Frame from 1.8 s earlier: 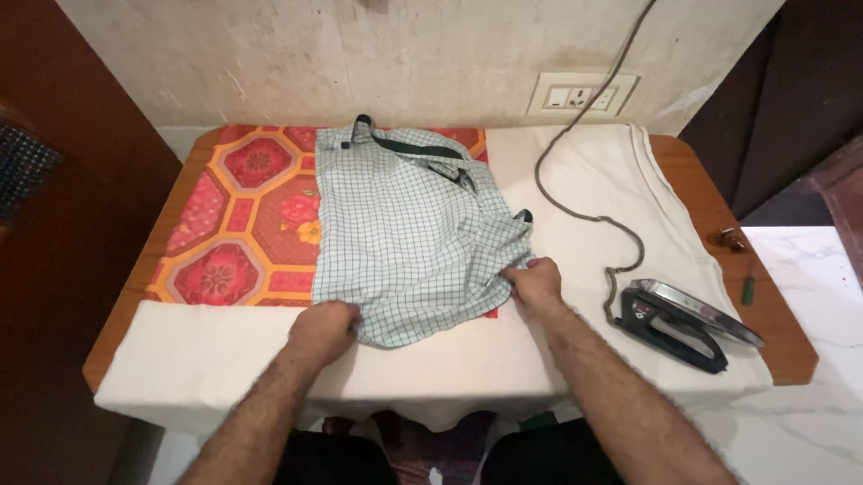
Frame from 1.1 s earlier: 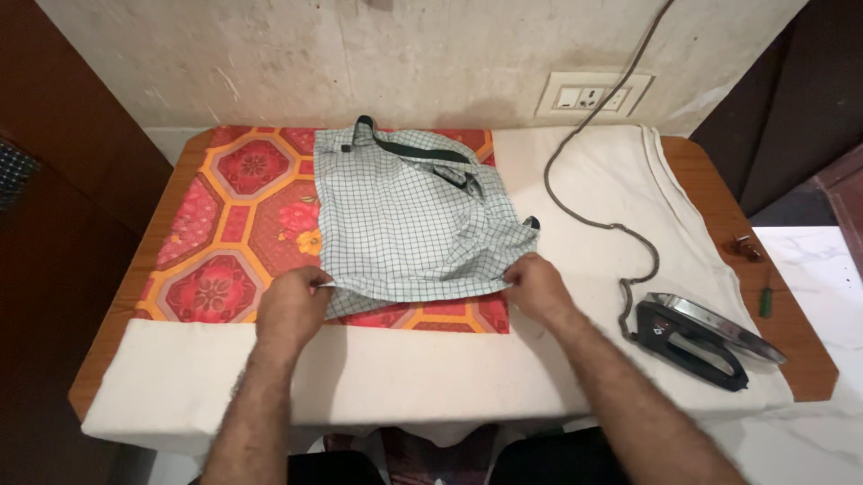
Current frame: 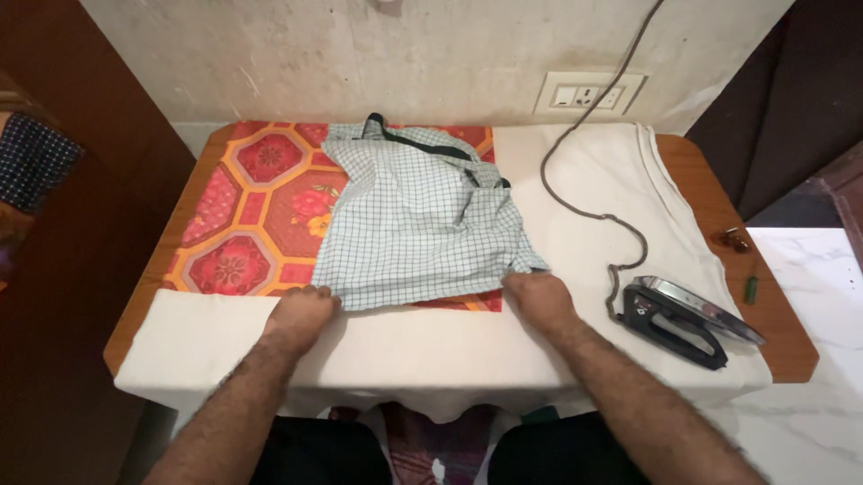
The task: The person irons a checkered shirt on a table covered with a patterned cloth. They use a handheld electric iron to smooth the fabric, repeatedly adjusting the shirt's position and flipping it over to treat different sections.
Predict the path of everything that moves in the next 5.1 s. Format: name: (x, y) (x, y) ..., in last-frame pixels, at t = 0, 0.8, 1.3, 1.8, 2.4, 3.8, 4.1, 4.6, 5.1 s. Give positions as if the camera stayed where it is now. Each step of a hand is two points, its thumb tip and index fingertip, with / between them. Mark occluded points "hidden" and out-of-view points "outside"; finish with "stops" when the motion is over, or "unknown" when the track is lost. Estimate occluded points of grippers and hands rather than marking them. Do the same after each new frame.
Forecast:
checkered shirt: (421, 222) (410, 234) (413, 233) (411, 231) (411, 234) (412, 238) (419, 236) stops
left hand: (318, 314)/(329, 306) (413, 323)/(422, 315) (413, 325)/(430, 308) (383, 279)/(366, 249) (323, 270)/(312, 249) (386, 281)/(352, 256) (507, 283)/(507, 267) (669, 338)/(682, 327) (634, 335)/(646, 318)
right hand: (518, 288)/(511, 282) (436, 291)/(418, 277) (405, 271)/(390, 259) (420, 282)/(446, 245) (448, 273)/(477, 245) (451, 282)/(473, 253) (543, 276)/(548, 267) (653, 331)/(651, 331) (663, 323)/(664, 333)

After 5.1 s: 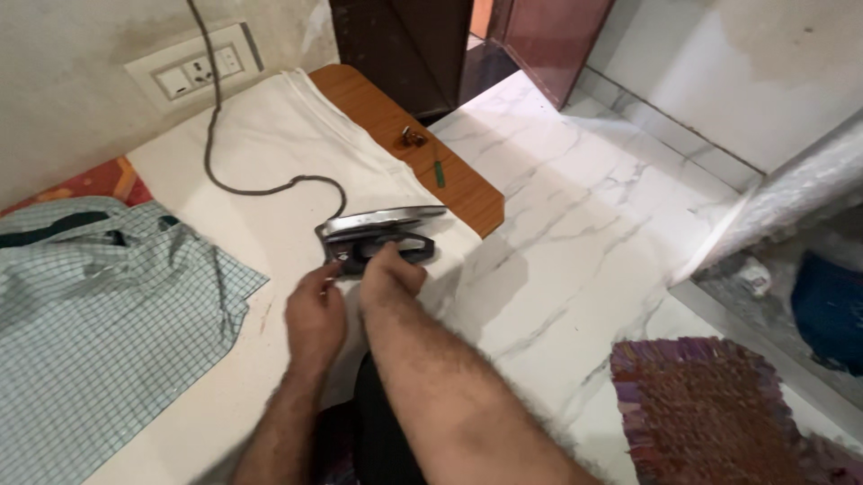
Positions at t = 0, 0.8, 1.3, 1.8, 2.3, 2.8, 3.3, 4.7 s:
black and silver electric iron: (379, 238) (115, 341) (65, 410) (94, 381) (65, 380) outside (5, 376) outside
left hand: (329, 286)/(335, 262) (58, 472)/(57, 449) outside outside outside outside/(85, 484) outside outside
right hand: (382, 244)/(393, 249) (104, 326)/(98, 298) (60, 404)/(44, 392) (99, 372)/(80, 364) (64, 368)/(41, 356) outside outside outside

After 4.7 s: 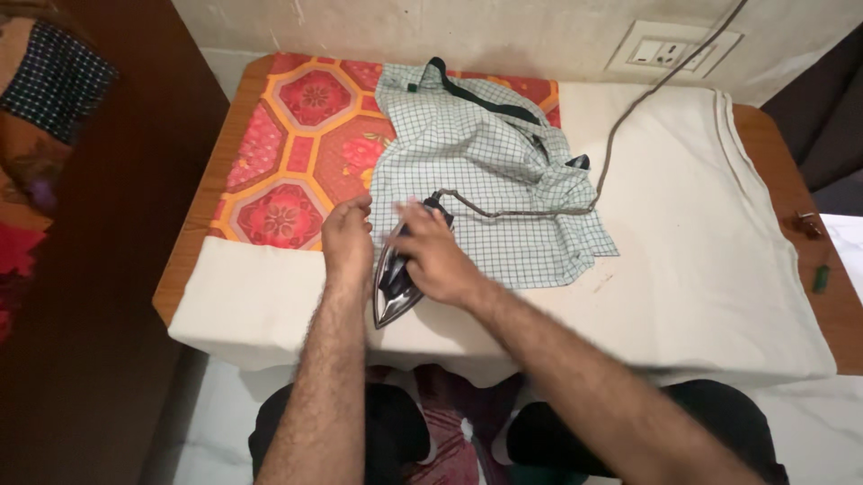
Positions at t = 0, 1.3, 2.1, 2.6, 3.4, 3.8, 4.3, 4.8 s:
black and silver electric iron: (406, 265) (456, 243) (495, 218) (528, 230) (538, 215) (517, 194) (526, 226) (490, 253)
left hand: (356, 211)/(369, 200) (410, 282)/(409, 274) (412, 287)/(410, 280) stops
right hand: (410, 265)/(383, 238) (451, 254)/(470, 216) (501, 224)/(510, 191) (544, 242)/(549, 209) (563, 228)/(559, 194) (530, 205)/(533, 173) (536, 233)/(545, 200) (504, 270)/(514, 234)

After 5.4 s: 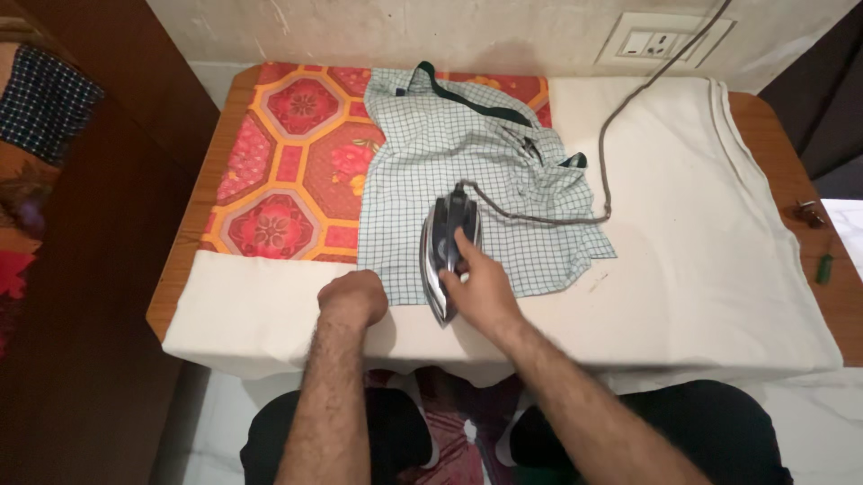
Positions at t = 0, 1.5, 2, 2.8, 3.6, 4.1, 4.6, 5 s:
black and silver electric iron: (448, 252) (375, 234) (496, 204) (486, 220) (375, 255) (404, 214) (456, 252) (493, 233)
left hand: (367, 296)/(368, 297) (328, 230)/(323, 218) (371, 239)/(374, 236) (369, 240)/(372, 236) (289, 240)/(292, 219) (319, 232)/(331, 217) (385, 235)/(394, 225) (391, 246)/(396, 235)
right hand: (445, 274)/(462, 230) (377, 256)/(389, 214) (511, 221)/(516, 188) (506, 233)/(503, 199) (351, 279)/(369, 238) (401, 226)/(411, 187) (443, 266)/(458, 228) (517, 233)/(505, 238)

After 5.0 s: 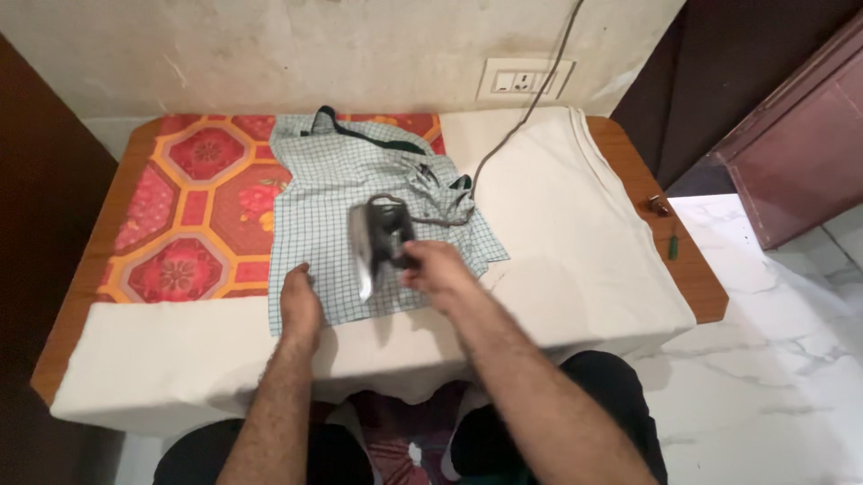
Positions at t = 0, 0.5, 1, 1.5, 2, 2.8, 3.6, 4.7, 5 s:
checkered shirt: (361, 216) (361, 216) (361, 216) (381, 225) (381, 237) (366, 240) (408, 248) outside (329, 129)
black and silver electric iron: (380, 245) (605, 212) (564, 245) (573, 259) stops
left hand: (298, 274)/(306, 265) (399, 301)/(389, 278) (475, 288)/(465, 271) (455, 287)/(453, 282) (346, 279)/(320, 263) (282, 264)/(295, 269) (302, 244)/(307, 222) unknown
right hand: (411, 245)/(403, 252) (607, 240)/(601, 235) (551, 280)/(551, 275) (561, 297)/(562, 297) (448, 302)/(441, 293) (398, 287)/(439, 254) (392, 192)/(367, 196) outside (478, 169)/(465, 163)

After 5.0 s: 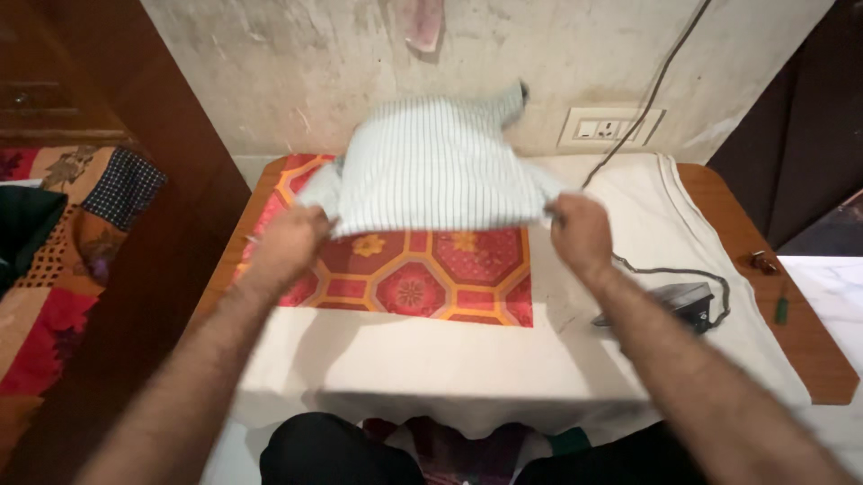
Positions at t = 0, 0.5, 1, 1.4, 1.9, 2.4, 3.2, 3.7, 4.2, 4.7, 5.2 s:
checkered shirt: (431, 172) (415, 242) (414, 242) (414, 244) (416, 247) (423, 253) (425, 253) (424, 257) stops
left hand: (321, 230)/(328, 222) (345, 319)/(345, 315) (353, 312)/(347, 310) (353, 327)/(354, 326) (335, 333)/(337, 331) (348, 333)/(344, 328) (328, 273)/(308, 267) (389, 298)/(383, 273) (392, 284)/(388, 262) (400, 266)/(386, 245) (405, 286)/(384, 265)
right hand: (561, 215)/(549, 209) (469, 334)/(476, 291) (486, 298)/(483, 284) (455, 333)/(458, 322) (516, 317)/(510, 312) (501, 326)/(500, 313) (415, 294)/(417, 267) (403, 302)/(419, 271) (419, 286)/(418, 260) (425, 271)/(424, 248) (437, 293)/(449, 269)

